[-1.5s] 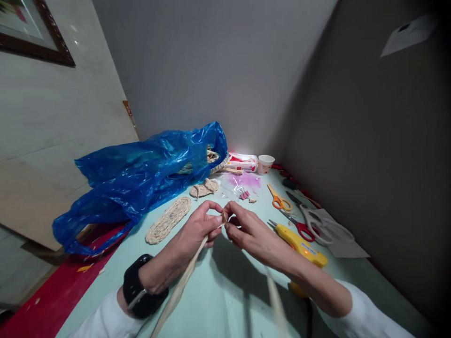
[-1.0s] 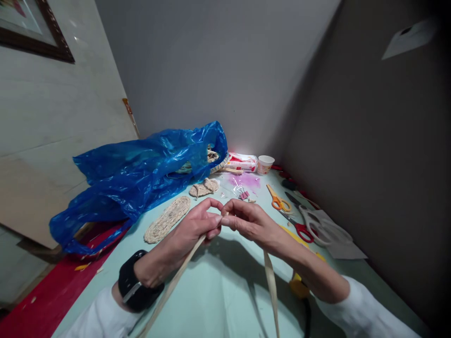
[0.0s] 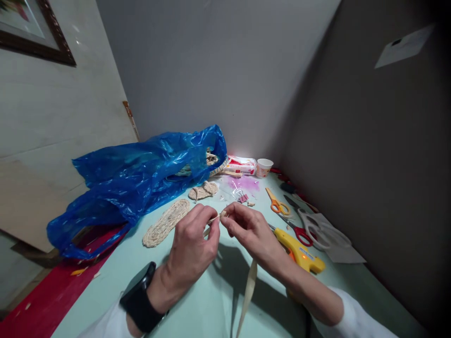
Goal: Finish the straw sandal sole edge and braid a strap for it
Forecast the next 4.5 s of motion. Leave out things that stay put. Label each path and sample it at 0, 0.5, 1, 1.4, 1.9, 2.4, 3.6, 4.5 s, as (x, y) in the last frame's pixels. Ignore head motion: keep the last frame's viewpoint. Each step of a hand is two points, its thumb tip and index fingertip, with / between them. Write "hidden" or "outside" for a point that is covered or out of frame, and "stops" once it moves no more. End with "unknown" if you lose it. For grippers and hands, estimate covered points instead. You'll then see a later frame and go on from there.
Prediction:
pale straw strands braid: (221, 217) (228, 215) (226, 219) (224, 221) (221, 231) (220, 223) (217, 220) (222, 218)
left hand: (213, 218)/(218, 227) (217, 231)/(232, 220) (224, 237)/(234, 228) (231, 220)/(230, 223) (223, 222)/(224, 240) (219, 217)/(220, 232) (220, 211)/(218, 222) (223, 214)/(221, 214)
right hand: (221, 219)/(225, 226) (229, 213)/(234, 222) (226, 209)/(232, 218) (223, 221)/(230, 233) (221, 227)/(222, 222) (220, 223)/(222, 223) (218, 228)/(219, 227) (223, 214)/(226, 221)

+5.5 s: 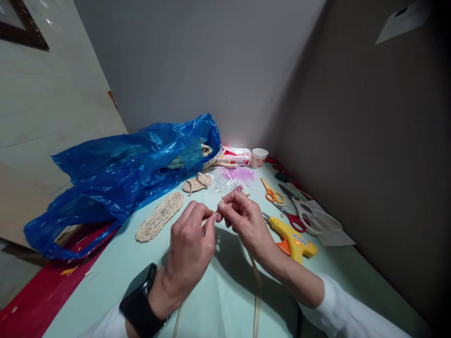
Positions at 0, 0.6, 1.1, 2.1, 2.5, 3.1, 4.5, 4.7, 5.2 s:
pale straw strands braid: (217, 212) (232, 208) (219, 212) (211, 219) (210, 219) (203, 224) (219, 215) (220, 215) (214, 220)
left hand: (209, 215)/(214, 225) (237, 242)/(242, 221) (222, 206)/(217, 210) (215, 205)/(210, 214) (212, 208)/(207, 215) (211, 203)/(208, 208) (216, 223)/(223, 234) (226, 231)/(231, 237) (221, 208)/(215, 218)
right hand: (219, 203)/(222, 211) (229, 196)/(233, 201) (216, 208)/(218, 207) (214, 219)/(219, 227) (222, 218)/(219, 224) (209, 220)/(210, 217) (219, 202)/(217, 213) (220, 203)/(214, 207) (213, 213)/(214, 204)

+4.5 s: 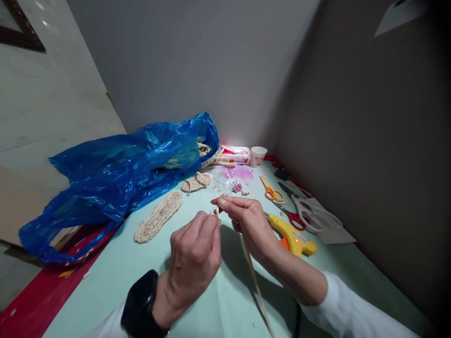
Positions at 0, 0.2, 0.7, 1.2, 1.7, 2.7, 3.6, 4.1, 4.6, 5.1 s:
pale straw strands braid: (217, 214) (218, 215) (212, 220) (204, 220) (210, 213) (205, 225) (217, 212) (220, 214) (210, 223) (206, 220)
left hand: (214, 222)/(221, 233) (223, 230)/(229, 237) (219, 208)/(213, 217) (208, 203)/(205, 218) (213, 205)/(210, 211) (215, 208)/(209, 212) (211, 212)/(215, 220) (220, 229)/(227, 225) (218, 207)/(213, 217) (210, 205)/(208, 218)
right hand: (217, 202)/(215, 212) (217, 202)/(212, 207) (210, 212)/(211, 204) (207, 218)/(211, 217) (211, 216)/(214, 225) (207, 214)/(207, 219) (219, 202)/(217, 214) (219, 201)/(215, 209) (209, 216)/(214, 206) (207, 219)/(214, 217)

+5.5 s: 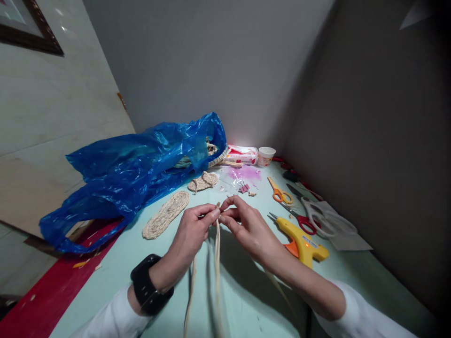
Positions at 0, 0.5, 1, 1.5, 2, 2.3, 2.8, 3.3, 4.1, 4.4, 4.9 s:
pale straw strands braid: (218, 222) (210, 221) (217, 223) (229, 221) (227, 232) (224, 230) (224, 227) (229, 227) (219, 235) (216, 239) (218, 239)
left hand: (222, 208)/(222, 219) (217, 206)/(216, 215) (227, 211)/(218, 209) (229, 219)/(225, 214) (229, 230)/(229, 235) (228, 228)/(225, 228) (222, 227)/(216, 219) (221, 231)/(223, 242) (222, 221)/(220, 236) (220, 223)/(218, 238) (223, 220)/(217, 235)
right hand: (221, 216)/(222, 213) (216, 236)/(209, 237) (220, 208)/(218, 212) (228, 204)/(234, 214) (226, 214)/(232, 226) (222, 232)/(224, 229) (227, 226)/(226, 237) (230, 220)/(232, 232) (222, 229)/(225, 249) (219, 238)/(222, 257) (220, 239)/(221, 251)

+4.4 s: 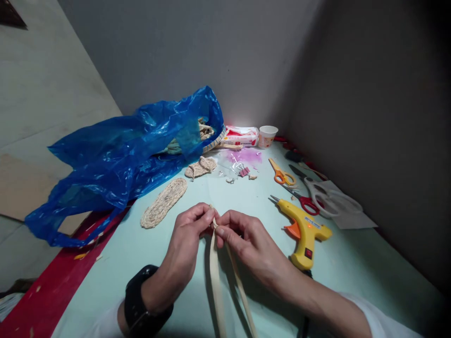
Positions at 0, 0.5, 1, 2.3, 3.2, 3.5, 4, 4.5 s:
pale straw strands braid: (214, 226) (216, 226) (219, 226) (210, 223) (229, 220) (223, 218) (225, 215) (228, 212)
left hand: (218, 210)/(216, 225) (221, 206)/(215, 222) (222, 207)/(221, 225) (219, 208)/(218, 220) (228, 216)/(224, 214) (222, 216)/(220, 214) (215, 215)/(223, 222) (224, 232)/(232, 238)
right hand: (217, 225)/(220, 243) (218, 226)/(219, 238) (219, 226)/(226, 236) (209, 255)/(212, 256) (233, 201)/(234, 212) (220, 223)/(224, 224) (224, 214)/(230, 221) (228, 209)/(232, 218)

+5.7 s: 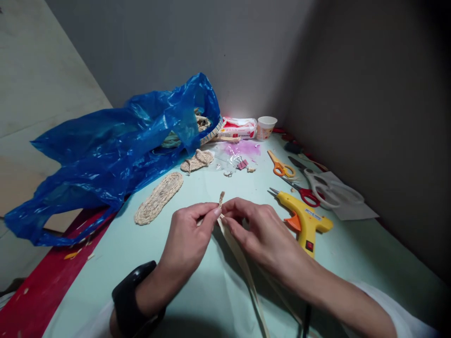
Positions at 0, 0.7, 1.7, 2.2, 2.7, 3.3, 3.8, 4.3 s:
pale straw strands braid: (221, 217) (211, 222) (228, 224) (199, 224) (185, 216) (163, 213) (160, 216) (159, 215)
small straw sandal with straps: (197, 162) (197, 162) (197, 162) (194, 160) (187, 157) (188, 186) (181, 191) (180, 193)
left hand: (224, 209)/(227, 215) (220, 206)/(221, 211) (235, 219)/(234, 226) (209, 219)/(203, 230) (194, 207)/(189, 221) (173, 196)/(162, 194) (173, 195)/(160, 199) (170, 204)/(152, 200)
right hand: (225, 218)/(220, 221) (212, 241)/(214, 250) (235, 191)/(235, 209) (204, 159)/(205, 157) (202, 156)/(203, 159) (205, 175)/(212, 182) (209, 188)/(206, 186) (203, 189)/(204, 194)

